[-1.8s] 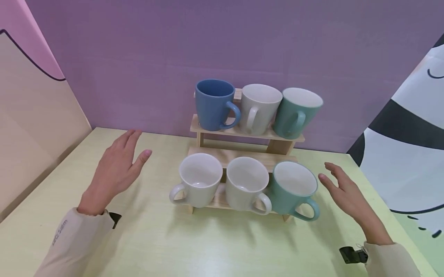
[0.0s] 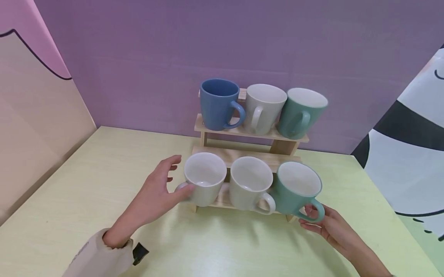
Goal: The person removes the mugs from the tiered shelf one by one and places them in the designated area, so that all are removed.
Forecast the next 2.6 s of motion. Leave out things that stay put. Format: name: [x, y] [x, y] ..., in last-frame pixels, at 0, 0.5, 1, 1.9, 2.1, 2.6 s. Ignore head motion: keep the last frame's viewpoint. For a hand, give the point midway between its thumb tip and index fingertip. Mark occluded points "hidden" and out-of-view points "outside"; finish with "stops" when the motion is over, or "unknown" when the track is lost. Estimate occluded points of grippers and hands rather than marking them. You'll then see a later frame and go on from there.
left hand: [197, 170] [209, 170] [213, 170] stops

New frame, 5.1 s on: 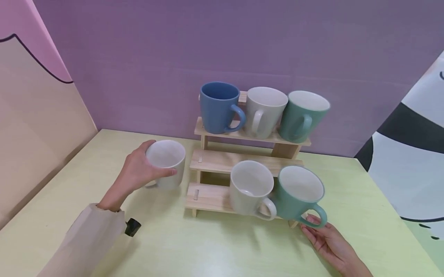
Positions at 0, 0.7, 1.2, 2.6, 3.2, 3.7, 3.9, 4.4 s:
white ceramic mug: [166, 164] [170, 154] [173, 148] [176, 143] stops
left hand: [176, 155] [180, 147] [183, 142] [185, 136] [186, 134] [186, 134] [186, 134] [181, 131]

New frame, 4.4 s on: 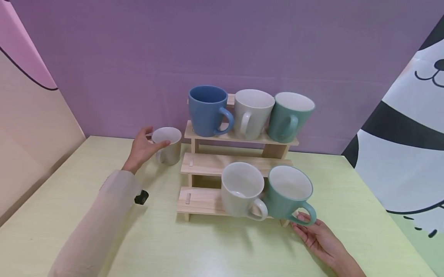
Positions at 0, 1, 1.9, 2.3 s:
left hand: [171, 135] [168, 139] [176, 126] [186, 116]

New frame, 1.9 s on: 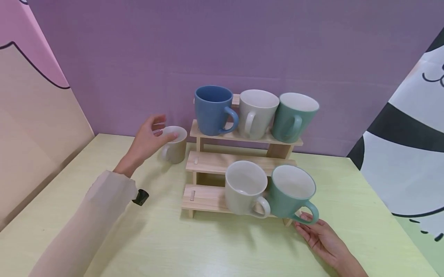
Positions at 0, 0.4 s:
left hand: [182, 125] [192, 115]

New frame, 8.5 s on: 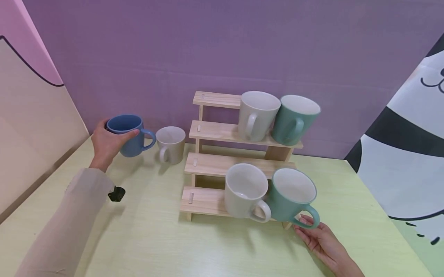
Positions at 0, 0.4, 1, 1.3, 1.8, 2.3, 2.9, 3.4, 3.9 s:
blue ceramic mug: [128, 135] [127, 135] [128, 138] [129, 141] [130, 144] [130, 146] stops

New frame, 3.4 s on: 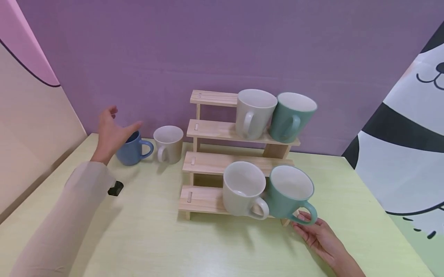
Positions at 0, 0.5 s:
left hand: [141, 114] [164, 103]

